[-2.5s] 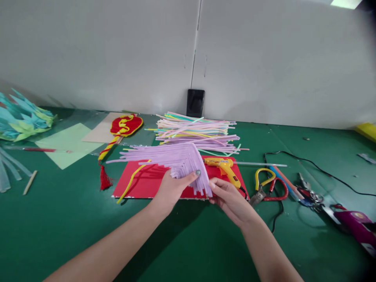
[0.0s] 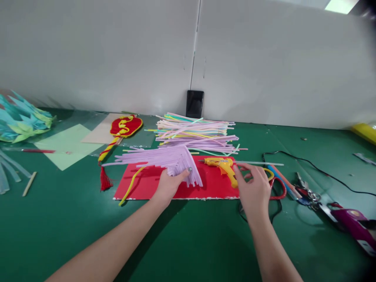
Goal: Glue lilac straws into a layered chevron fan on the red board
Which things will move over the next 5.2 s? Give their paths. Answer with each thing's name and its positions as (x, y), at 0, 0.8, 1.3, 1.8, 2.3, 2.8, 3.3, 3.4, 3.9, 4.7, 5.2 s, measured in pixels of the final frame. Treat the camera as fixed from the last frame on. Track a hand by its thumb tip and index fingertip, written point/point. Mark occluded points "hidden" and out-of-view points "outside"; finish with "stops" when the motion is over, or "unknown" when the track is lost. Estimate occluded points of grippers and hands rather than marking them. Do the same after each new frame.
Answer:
lilac chevron straw fan: (175, 159) (175, 159) (175, 159) (175, 159) (175, 160) (176, 159) (184, 163) (187, 165) (200, 165) (199, 170) (197, 171)
yellow hot glue gun: (224, 166) (262, 142) (267, 158) (252, 163) (254, 163) (253, 164) (258, 166) stops
left hand: (190, 168)/(185, 164) (191, 170)/(187, 165) (191, 171)/(187, 165) (191, 171)/(187, 166) (191, 172)/(187, 167) (191, 170)/(188, 165) (196, 179)/(195, 171) (196, 182)/(196, 173) (196, 184)/(198, 177) (184, 169)/(184, 167) (184, 167)/(187, 155)
right hand: (235, 168)/(237, 165) (265, 158)/(267, 155) (272, 167)/(272, 167) (261, 168)/(259, 167) (264, 169)/(263, 167) (256, 162)/(253, 161) (208, 168)/(201, 171) (210, 167)/(203, 170) (213, 168)/(209, 168) (213, 166)/(210, 167) (206, 172)/(207, 176)

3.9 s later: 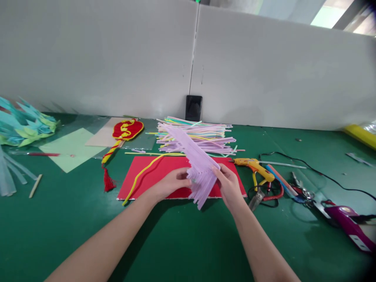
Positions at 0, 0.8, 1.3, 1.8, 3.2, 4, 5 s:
lilac chevron straw fan: (200, 165) (199, 170) (197, 171) (192, 169) (191, 170) stops
single lilac straw: hidden hidden hidden hidden (190, 141) (194, 186) (202, 145)
left hand: (196, 183)/(198, 177) (184, 169)/(185, 168) (184, 168)/(187, 157) (207, 195)/(202, 174) (194, 189)/(202, 177) (187, 187)/(190, 184) (175, 183)/(176, 181)
right hand: (212, 168)/(208, 168) (212, 166)/(210, 168) (206, 173)/(207, 177) (207, 172)/(206, 173) (210, 145)/(202, 143) (198, 187)/(192, 186) (220, 170)/(224, 169)

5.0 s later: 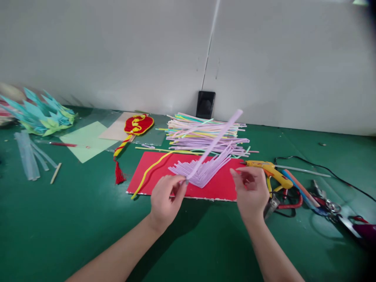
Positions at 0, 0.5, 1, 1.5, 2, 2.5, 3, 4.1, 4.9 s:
single lilac straw: (214, 143) (160, 213) (199, 181) (205, 185) (203, 187) (203, 189) stops
left hand: (184, 182)/(185, 180) (192, 203)/(194, 197) (197, 188)/(202, 188) (195, 187)/(198, 186) (196, 189)/(200, 188) (199, 190)/(201, 190) (203, 196)/(207, 198) (200, 195)/(204, 177) (197, 191)/(202, 181)
right hand: (233, 171)/(237, 170) (208, 190)/(198, 181) (219, 177)/(212, 181) (224, 170)/(220, 176) (207, 190)/(205, 185) (209, 188)/(203, 190) (209, 194)/(204, 199) (210, 189)/(204, 193) (206, 192)/(201, 194)

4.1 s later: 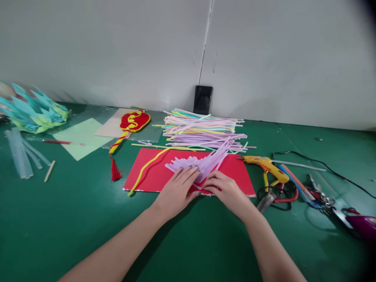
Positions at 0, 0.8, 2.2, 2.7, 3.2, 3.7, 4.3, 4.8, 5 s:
left hand: (197, 191)/(201, 173) (194, 187)/(199, 177) (196, 189)/(198, 182) (192, 186)/(196, 182) (193, 187)/(196, 181) (192, 186)/(197, 182) (193, 185)/(196, 179) (179, 178)/(177, 176) (179, 178)/(178, 173)
right hand: (206, 185)/(201, 189) (203, 188)/(198, 190) (215, 170)/(215, 168) (213, 172)/(213, 171) (206, 185)/(201, 185) (204, 182)/(200, 183) (201, 182)/(197, 180) stops

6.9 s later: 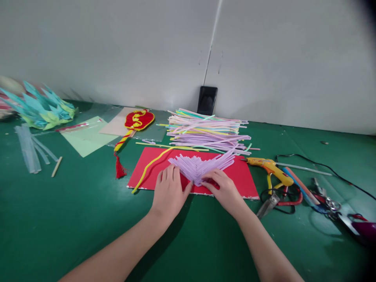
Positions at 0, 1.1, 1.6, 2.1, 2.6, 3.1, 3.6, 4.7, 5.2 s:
yellow hot glue gun: (270, 167) (270, 167) (270, 167) (270, 167) (269, 165) (268, 164) (272, 154) (232, 169) (221, 176)
left hand: (188, 181)/(181, 169) (187, 180)/(180, 169) (187, 180)/(190, 172) (201, 191)/(202, 171) unknown
right hand: (204, 181)/(200, 180) (203, 181)/(200, 179) (203, 181)/(200, 178) (203, 181)/(200, 178) (273, 167)/(275, 162) (270, 165)/(273, 169) (266, 163)/(274, 160) (228, 181)/(237, 173) (219, 187)/(225, 174)

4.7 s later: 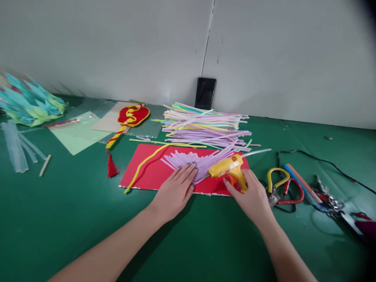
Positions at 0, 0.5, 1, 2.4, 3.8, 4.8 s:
yellow hot glue gun: (230, 167) (219, 175) (217, 178) (225, 172) (226, 172) (230, 171)
right hand: (226, 180)/(235, 171) (216, 187)/(223, 173) (216, 191)/(221, 176) (231, 184)/(232, 171) (232, 183)/(231, 172) (236, 183)/(235, 171)

